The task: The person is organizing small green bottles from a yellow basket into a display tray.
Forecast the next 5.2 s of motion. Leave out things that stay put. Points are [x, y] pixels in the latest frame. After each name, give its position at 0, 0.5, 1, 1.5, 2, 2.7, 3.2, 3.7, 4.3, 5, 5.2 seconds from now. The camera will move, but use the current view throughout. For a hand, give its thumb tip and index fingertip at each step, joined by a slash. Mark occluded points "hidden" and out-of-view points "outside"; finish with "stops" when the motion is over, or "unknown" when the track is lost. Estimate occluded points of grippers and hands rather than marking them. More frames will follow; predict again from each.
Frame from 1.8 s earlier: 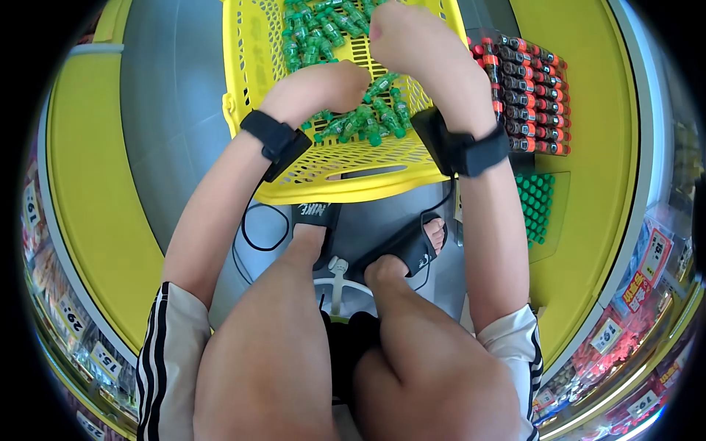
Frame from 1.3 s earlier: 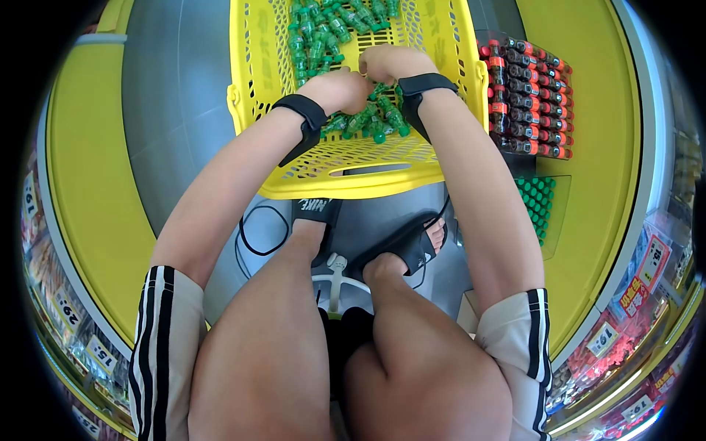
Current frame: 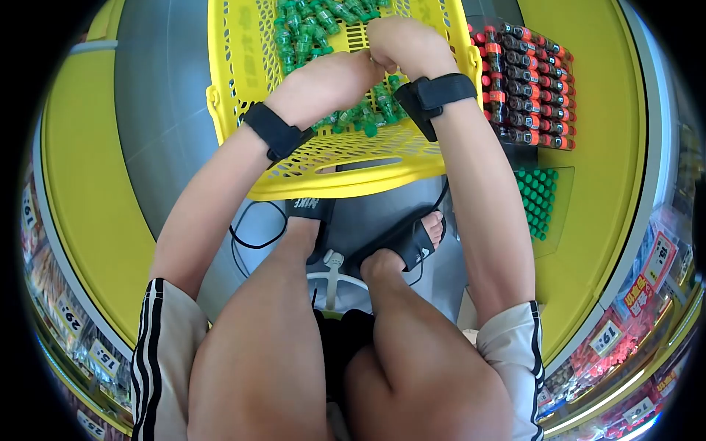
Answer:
small green bottle: hidden [395, 75] [415, 102] [514, 216] [517, 264] [491, 273] [489, 269] [483, 265] [496, 273] [519, 254] [520, 245]
left hand: [369, 78]/[366, 70] [365, 100]/[375, 90] [364, 121]/[399, 109] [478, 202]/[492, 191] [499, 244]/[513, 241] [464, 245]/[481, 250] [464, 245]/[481, 248] [461, 244]/[482, 247] [455, 244]/[483, 252] [476, 244]/[512, 223] [479, 239]/[512, 218]
right hand: [396, 62]/[389, 51] [408, 43]/[411, 39] [437, 113]/[440, 96] [498, 216]/[511, 198] [510, 267]/[524, 256] [494, 278]/[502, 273] [490, 276]/[499, 270] [484, 271]/[491, 263] [502, 273]/[507, 271] [522, 260]/[528, 257] [523, 251]/[529, 249]

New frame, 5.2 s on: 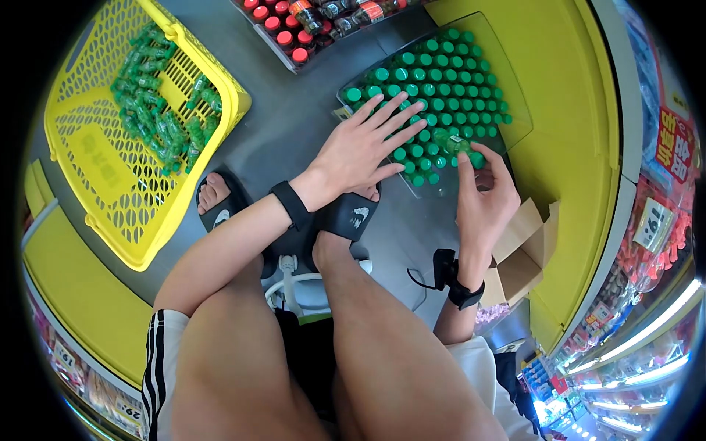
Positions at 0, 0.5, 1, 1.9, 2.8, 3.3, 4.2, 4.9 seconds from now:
small green bottle: [458, 147] [452, 81] [461, 38] [454, 34] [455, 32] [455, 33] [446, 35] [446, 35]
left hand: [403, 168]/[426, 120] [448, 93]/[437, 61] [467, 61]/[451, 41] [460, 66]/[430, 43] [457, 66]/[432, 42] [458, 67]/[433, 42] [339, 111]/[360, 75] [122, 148]/[124, 140]
right hand: [463, 153]/[472, 145] [442, 97]/[454, 103] [451, 47]/[472, 41] [447, 41]/[474, 35] [455, 35]/[476, 33] [459, 36]/[474, 35] [368, 32]/[369, 25] [126, 137]/[121, 122]

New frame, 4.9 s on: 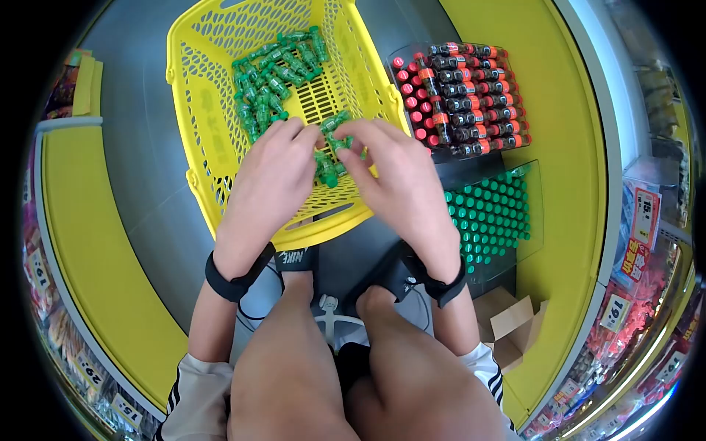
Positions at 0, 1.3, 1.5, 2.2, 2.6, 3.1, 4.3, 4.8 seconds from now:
small green bottle: hidden hidden hidden [290, 107] [295, 109] [304, 113] [428, 183] [508, 216]
left hand: [307, 149]/[310, 143] [274, 95]/[273, 78] [274, 99]/[278, 80] [279, 107]/[296, 90] [283, 105]/[300, 93] [289, 114]/[306, 98] [406, 196]/[402, 173] [463, 227]/[501, 203]
right hand: [343, 152]/[344, 136] [291, 109]/[279, 94] [293, 106]/[285, 93] [302, 117]/[304, 110] [306, 126]/[301, 119] [333, 140]/[323, 130] [446, 197]/[450, 174] [511, 215]/[514, 199]

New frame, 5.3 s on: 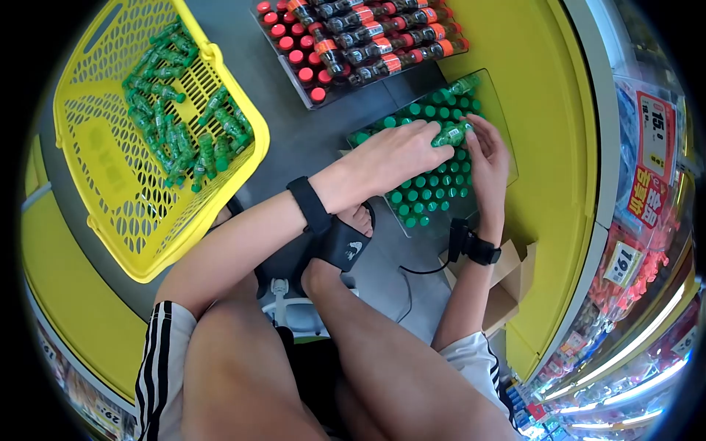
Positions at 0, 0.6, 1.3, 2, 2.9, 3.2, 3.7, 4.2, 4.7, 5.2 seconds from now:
small green bottle: [450, 133] [464, 112] [467, 104] [467, 96] [466, 97] [466, 97] [468, 97] [466, 98] stops
left hand: [420, 156]/[439, 145] [436, 137]/[446, 127] [426, 138]/[444, 120] [424, 138]/[446, 115] [424, 140]/[447, 115] [422, 141]/[446, 118] stops
right hand: [466, 125]/[467, 110] [465, 101]/[481, 98] [468, 102]/[483, 102] [467, 99]/[481, 99] [464, 98]/[480, 100] [464, 96]/[480, 99] [465, 99]/[480, 101] [464, 97]/[480, 99] [465, 100]/[480, 101] [466, 105]/[481, 104]

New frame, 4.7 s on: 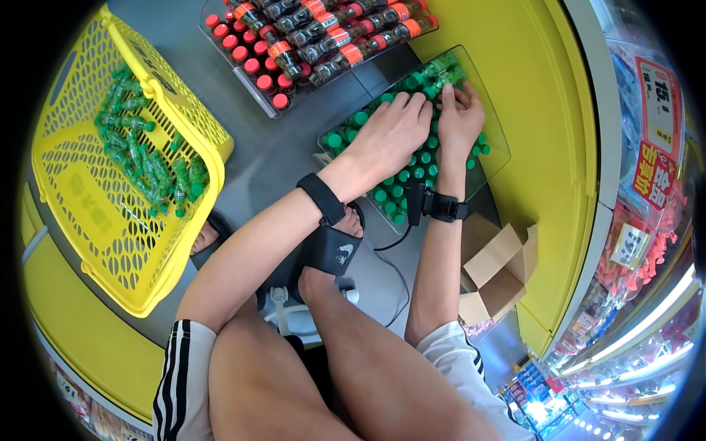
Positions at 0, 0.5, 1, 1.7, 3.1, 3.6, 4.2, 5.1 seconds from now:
small green bottle: [135, 122] [135, 122] [135, 122] [135, 122] hidden [149, 118] [161, 115] [128, 177]
left hand: [400, 134]/[423, 103] [398, 137]/[422, 105] [378, 154]/[388, 143] [192, 196]/[170, 178] [137, 133]/[137, 106] [134, 144]/[140, 135] [143, 141]/[144, 134] [112, 233]/[118, 213]
right hand: [444, 82]/[461, 81] [446, 88]/[463, 84] [405, 109]/[407, 98] [208, 156]/[185, 149] [166, 137]/[155, 131] [162, 134]/[150, 131] [174, 133]/[172, 126] [159, 208]/[140, 191]

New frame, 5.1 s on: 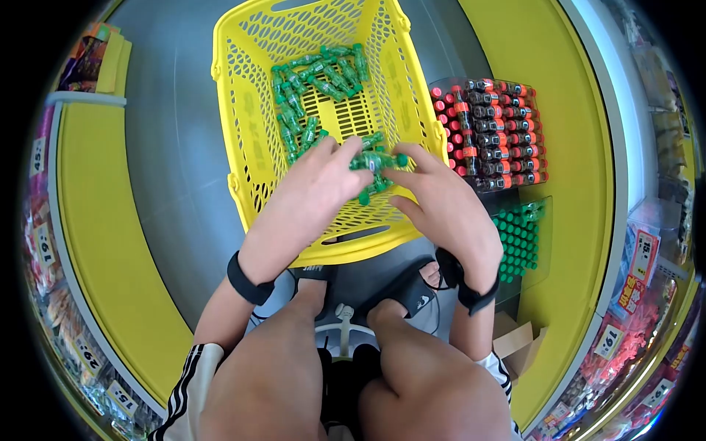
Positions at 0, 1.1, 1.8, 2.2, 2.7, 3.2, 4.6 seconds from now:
small green bottle: [377, 162] [518, 275] [535, 241] [536, 228] [536, 225] [535, 223] [546, 227]
left hand: [340, 188]/[365, 181] [495, 266]/[512, 258] [503, 247]/[524, 242] [498, 241]/[519, 236] [494, 238]/[519, 231] [494, 238]/[520, 230] [490, 251]/[502, 242]
right hand: [408, 207]/[398, 184] [499, 274]/[514, 253] [522, 247]/[526, 246] [527, 229]/[529, 234] [536, 224]/[538, 225] [535, 224]/[536, 225] [538, 225]/[532, 224]

